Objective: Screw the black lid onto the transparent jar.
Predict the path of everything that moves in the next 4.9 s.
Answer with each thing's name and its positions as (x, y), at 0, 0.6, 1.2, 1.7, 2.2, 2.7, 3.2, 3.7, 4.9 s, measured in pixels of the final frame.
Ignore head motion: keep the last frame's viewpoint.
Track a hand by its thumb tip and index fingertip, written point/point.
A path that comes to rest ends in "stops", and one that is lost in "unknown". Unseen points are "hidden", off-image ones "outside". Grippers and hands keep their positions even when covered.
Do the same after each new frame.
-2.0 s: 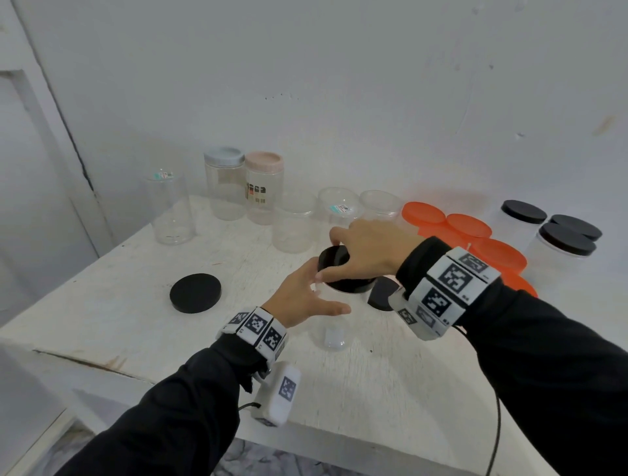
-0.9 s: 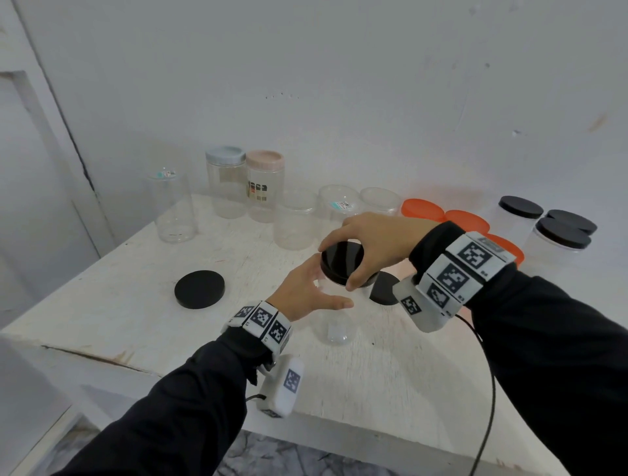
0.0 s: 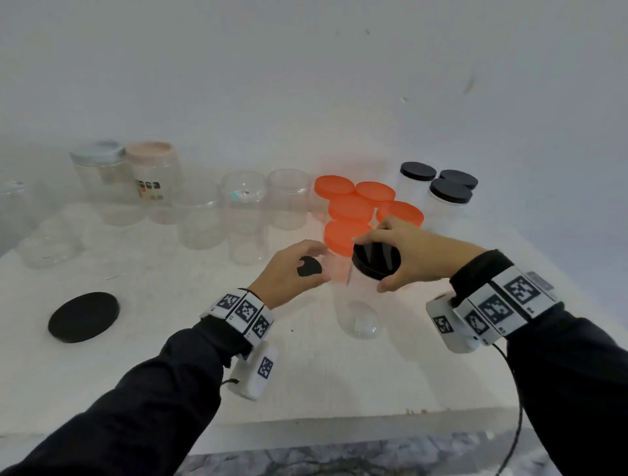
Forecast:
black screw lid: (378, 259) (494, 228) (497, 205) (494, 199) (492, 198) (502, 195) (502, 195) hidden hidden
tall transparent jar: (365, 302) (465, 268) (467, 245) (463, 236) stops
black screw lid: (308, 266) (308, 266) (308, 266) (308, 266) (307, 270) (304, 270) (238, 279) (133, 233) (116, 212)
tall transparent jar: (246, 228) (246, 228) (246, 228) (246, 228) (246, 228) (246, 228) (246, 228) (246, 228) (234, 212)
left hand: (328, 275)/(328, 248) (378, 243)/(366, 223) (384, 241)/(364, 225) (377, 225)/(356, 211) (318, 273)/(303, 245) (317, 286)/(304, 252) (250, 296)/(241, 256) (156, 252)/(140, 204) (139, 231)/(126, 187)
right hand: (373, 286)/(351, 238) (480, 246)/(483, 214) (484, 220)/(491, 197) (480, 214)/(486, 192) (479, 211)/(485, 190) (473, 199)/(482, 166) (336, 199)/(328, 173) (228, 214)/(223, 173) (229, 242)/(248, 207)

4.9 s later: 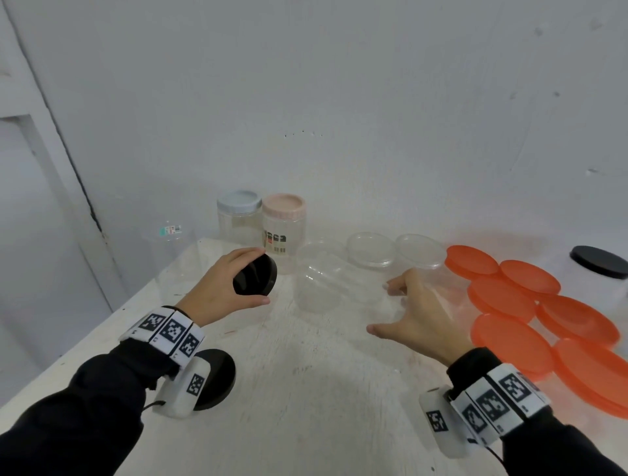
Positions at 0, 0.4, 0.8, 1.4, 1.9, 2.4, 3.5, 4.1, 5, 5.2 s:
black screw lid: (254, 275) (259, 273) (291, 267) (357, 279) (369, 290) (365, 287) (359, 292) stops
tall transparent jar: (361, 285) (354, 301) (360, 316) (361, 328) (359, 333) (354, 333) (352, 338) stops
left hand: (269, 297)/(264, 246) (274, 294)/(263, 243) (304, 289)/(299, 240) (370, 300)/(372, 257) (380, 311)/(384, 269) (364, 331)/(344, 260) (365, 334)/(365, 283) stops
right hand: (364, 330)/(389, 290) (353, 348)/(370, 298) (357, 356)/(371, 308) (357, 348)/(371, 308) (357, 351)/(371, 314) (378, 304)/(382, 247) (362, 321)/(327, 279) (365, 323)/(326, 282) (341, 317)/(343, 274) (355, 320)/(331, 280)

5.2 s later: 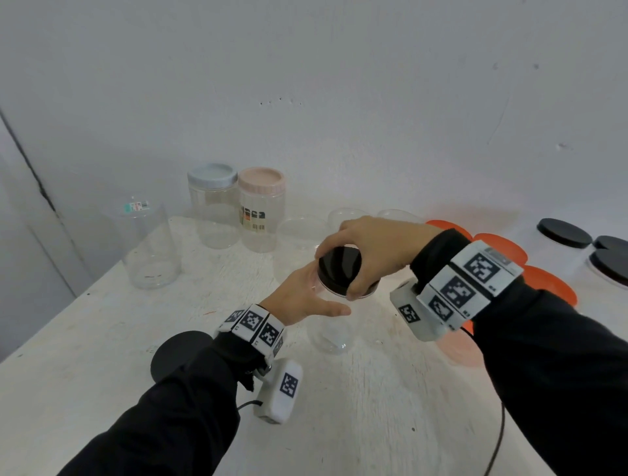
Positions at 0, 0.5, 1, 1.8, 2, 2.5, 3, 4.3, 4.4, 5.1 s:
black screw lid: (347, 271) (348, 273) (349, 275) (349, 279) (348, 278) (351, 278) (352, 275) outside outside outside
tall transparent jar: (338, 314) (337, 317) (338, 318) (338, 322) (336, 322) (338, 321) (340, 319) outside outside outside
left hand: (351, 310)/(347, 260) (353, 312)/(347, 262) (355, 311)/(347, 261) (355, 314)/(345, 262) (355, 314)/(345, 264) (358, 314)/(345, 262) (355, 314)/(344, 264) (519, 335)/(508, 297) (522, 335)/(498, 290) (546, 341)/(493, 292)
right hand: (340, 295)/(315, 256) (332, 296)/(318, 255) (316, 288)/(325, 256) (333, 298)/(316, 258) (310, 282)/(333, 252) (323, 295)/(315, 251) (341, 303)/(311, 259) outside/(607, 338) outside outside

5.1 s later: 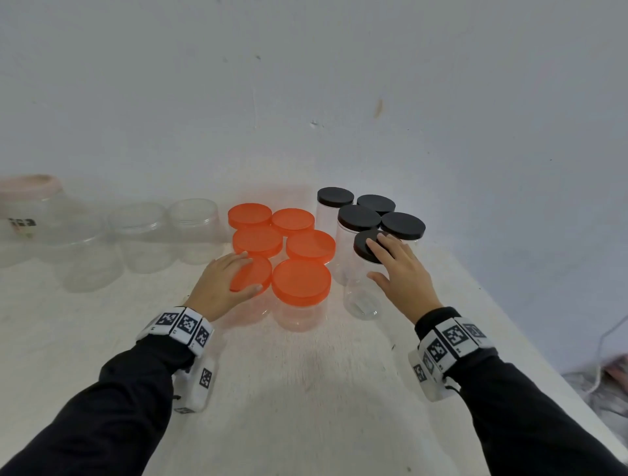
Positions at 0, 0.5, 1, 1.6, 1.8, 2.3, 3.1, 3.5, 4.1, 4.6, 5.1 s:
black screw lid: outside outside outside outside outside outside outside outside outside (17, 243) (95, 256)
tall transparent jar: outside outside outside outside outside outside outside outside (91, 280) (131, 290) (130, 304)
left hand: (261, 286)/(253, 256) (243, 266)/(237, 245) (46, 326)/(52, 317) outside outside outside outside outside outside outside/(18, 219) (68, 272)/(95, 233)
right hand: (370, 280)/(371, 246) (365, 282)/(370, 248) (188, 284)/(177, 254) outside outside outside outside outside (55, 319)/(90, 272) (87, 329)/(121, 277) (86, 321)/(114, 282)

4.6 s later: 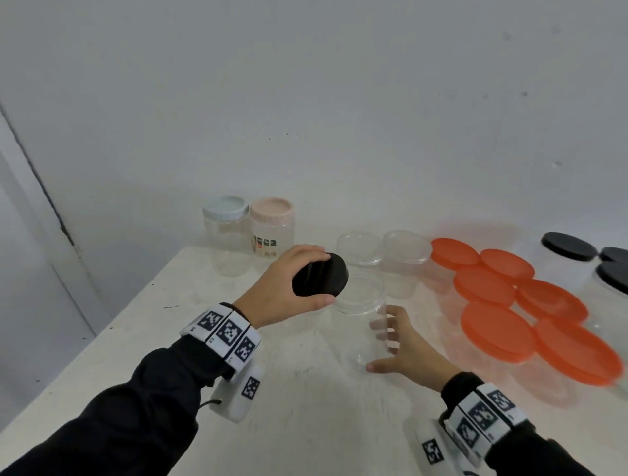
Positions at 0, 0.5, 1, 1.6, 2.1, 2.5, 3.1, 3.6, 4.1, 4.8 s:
black screw lid: (320, 276) (381, 293) (380, 296) (374, 294) (371, 298) (373, 297) (371, 299) (369, 300) (367, 302) (363, 305)
tall transparent jar: (361, 322) (362, 337) (362, 339) (358, 337) (359, 340) (360, 340) stops
left hand: (333, 298)/(334, 257) (387, 318)/(389, 276) (388, 325)/(389, 270) (383, 336)/(362, 283) (377, 336)/(368, 286) (381, 339)/(366, 288) (381, 340)/(364, 287) (381, 340)/(362, 286) (380, 340)/(364, 288) (382, 341)/(367, 289)
right hand: (362, 367)/(376, 314) (362, 358)/(373, 320) (366, 363)/(374, 309) (369, 321)/(338, 263) (381, 320)/(335, 286) (357, 320)/(345, 277) (348, 316)/(346, 280) (340, 313)/(350, 281) (341, 310)/(351, 277) (361, 332)/(339, 285)

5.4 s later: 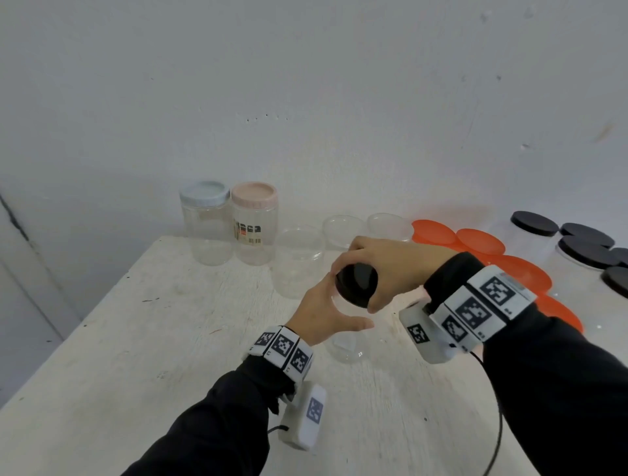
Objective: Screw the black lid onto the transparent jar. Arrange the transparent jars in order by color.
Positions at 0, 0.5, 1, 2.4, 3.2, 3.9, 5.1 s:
black screw lid: (360, 284) (364, 286) (373, 290) outside outside outside hidden
tall transparent jar: (351, 325) (356, 326) (364, 331) outside outside outside hidden
left hand: (374, 321)/(355, 271) (376, 322)/(357, 272) (385, 328)/(364, 277) (535, 311)/(491, 285) (527, 308)/(490, 288) (530, 308)/(493, 288) (193, 262)/(182, 243)
right hand: (362, 309)/(328, 269) (366, 313)/(330, 273) (363, 313)/(336, 271) outside outside outside (281, 231)/(281, 208)

